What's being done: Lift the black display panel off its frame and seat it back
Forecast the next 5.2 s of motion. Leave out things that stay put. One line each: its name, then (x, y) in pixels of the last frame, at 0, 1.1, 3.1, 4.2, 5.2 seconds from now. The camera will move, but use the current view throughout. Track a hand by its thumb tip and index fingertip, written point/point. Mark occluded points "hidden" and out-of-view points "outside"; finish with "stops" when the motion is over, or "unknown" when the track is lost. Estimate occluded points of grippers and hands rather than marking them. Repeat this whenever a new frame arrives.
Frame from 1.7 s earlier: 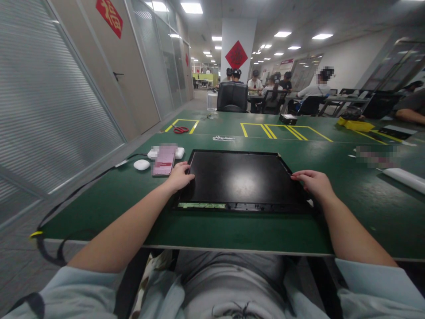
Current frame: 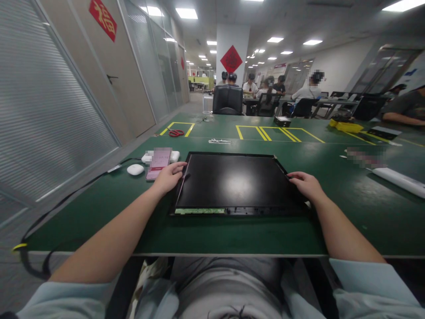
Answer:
black display panel: (235, 178) (234, 175) (239, 162) (297, 157) (313, 161)
left hand: (185, 174)/(188, 165) (190, 167)/(182, 158) (186, 167)/(188, 151) (199, 176)/(204, 170) (203, 181)/(205, 176)
right hand: (290, 180)/(287, 177) (291, 182)/(286, 179) (299, 169)/(297, 164) (325, 169)/(334, 161) unknown

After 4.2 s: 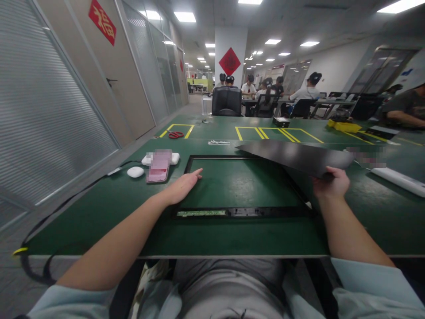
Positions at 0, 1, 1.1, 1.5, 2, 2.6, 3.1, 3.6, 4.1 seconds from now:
black display panel: (297, 158) (313, 161) (314, 162) (311, 163) (312, 163) (310, 162) (292, 158) (279, 158) (280, 159)

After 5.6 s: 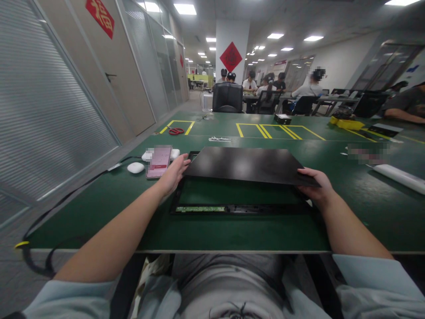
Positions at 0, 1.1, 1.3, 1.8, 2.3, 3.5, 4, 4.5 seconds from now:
black display panel: (247, 165) (226, 167) (229, 168) (234, 173) stops
left hand: (183, 156)/(187, 155) (179, 158)/(180, 149) (182, 161)/(183, 152) (191, 169)/(191, 160) (195, 171)/(193, 164) stops
right hand: (296, 172)/(294, 168) (293, 172)/(292, 163) (293, 172)/(292, 163) (294, 173)/(294, 166) (296, 175)/(293, 169) (289, 180)/(285, 178) stops

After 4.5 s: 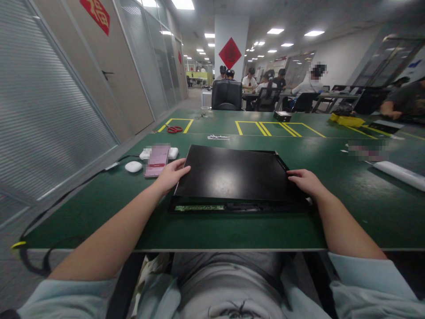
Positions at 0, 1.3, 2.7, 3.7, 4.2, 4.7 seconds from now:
left hand: (193, 168)/(191, 161) (191, 175)/(190, 171) (189, 174)/(189, 164) (188, 175)/(188, 168) stops

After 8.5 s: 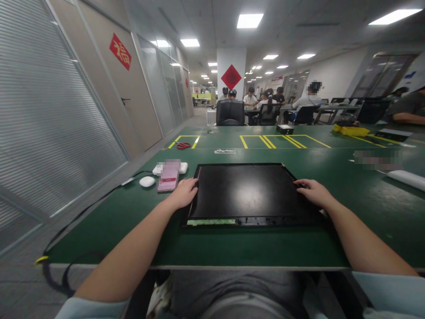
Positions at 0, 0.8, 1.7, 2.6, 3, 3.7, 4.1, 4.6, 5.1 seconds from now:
left hand: (195, 188)/(198, 181) (194, 188)/(199, 179) (193, 189)/(200, 177) (196, 184)/(197, 175) (200, 181)/(199, 177) (197, 181)/(195, 173) (200, 179)/(196, 174) (202, 178)/(201, 177) (204, 179)/(201, 176)

